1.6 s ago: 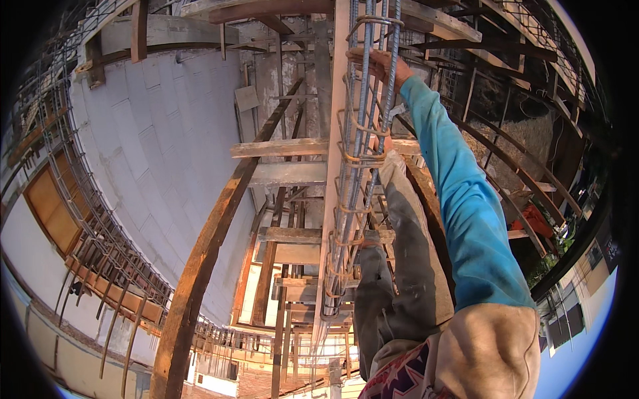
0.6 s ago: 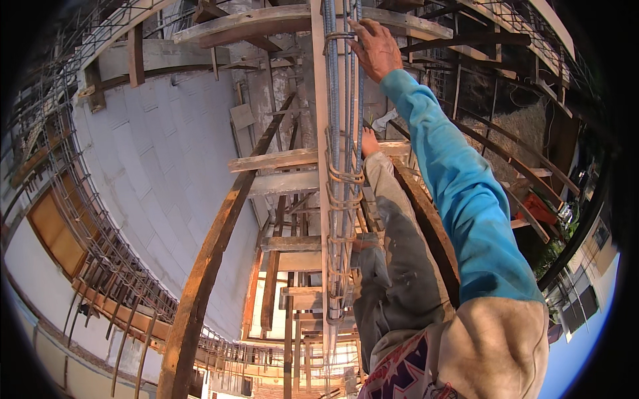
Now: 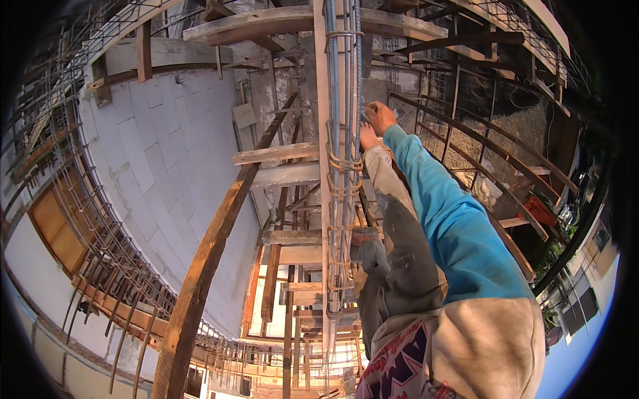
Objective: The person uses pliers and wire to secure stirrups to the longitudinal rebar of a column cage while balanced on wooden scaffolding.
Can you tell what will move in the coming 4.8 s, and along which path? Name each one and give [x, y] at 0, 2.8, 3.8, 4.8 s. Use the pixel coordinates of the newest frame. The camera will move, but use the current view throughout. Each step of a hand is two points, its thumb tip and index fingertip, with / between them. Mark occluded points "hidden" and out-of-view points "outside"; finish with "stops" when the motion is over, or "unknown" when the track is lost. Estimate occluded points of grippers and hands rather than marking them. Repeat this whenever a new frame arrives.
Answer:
right hand: [369, 109]/[368, 107] [455, 276]/[460, 256] [452, 255]/[459, 246] [445, 256]/[446, 249]

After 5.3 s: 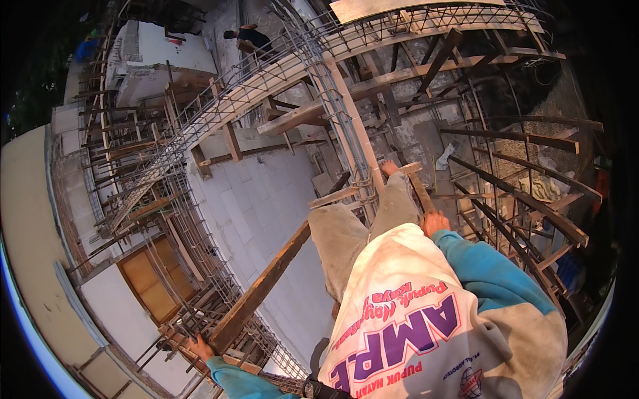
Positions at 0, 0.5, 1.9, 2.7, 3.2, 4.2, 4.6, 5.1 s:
metal pliers: [189, 328] [188, 325] [191, 333] [194, 341] [193, 344] [192, 348] [195, 347] [196, 341]
left hand: [198, 332]/[196, 331] [197, 329]/[196, 328] [201, 335]/[199, 332] [204, 343]/[202, 339] [203, 344]/[198, 341] [201, 345]/[199, 343] [203, 346]/[200, 344] [201, 341]/[199, 338]
right hand: [423, 219]/[428, 218] [421, 218]/[426, 217] [431, 218]/[432, 216] [438, 212]/[441, 211] [438, 209]/[443, 210] [439, 213]/[444, 213] [434, 218]/[443, 215] [436, 220]/[446, 213]

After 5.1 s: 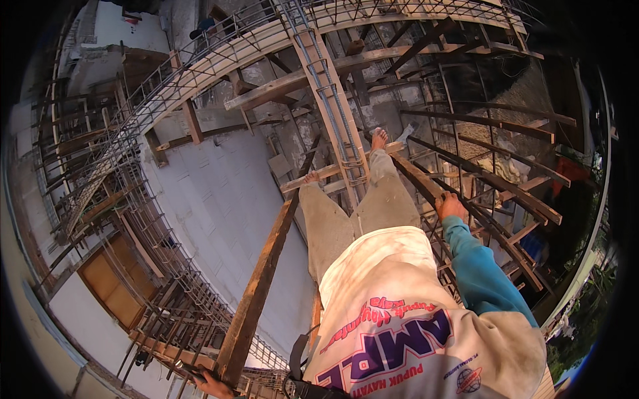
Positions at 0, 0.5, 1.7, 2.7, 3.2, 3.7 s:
metal pliers: [193, 370] [197, 368] [186, 358] [156, 142] [182, 44] [313, 48]
left hand: [199, 369]/[194, 365] [208, 368]/[191, 363] [201, 360]/[195, 355] [162, 264]/[160, 260] [182, 58]/[175, 59] [308, 49]/[307, 40]
right hand: [439, 201]/[447, 194] [435, 201]/[444, 195] [433, 196]/[440, 191] [429, 200]/[431, 199] [429, 211]/[435, 206] [435, 206]/[441, 204]

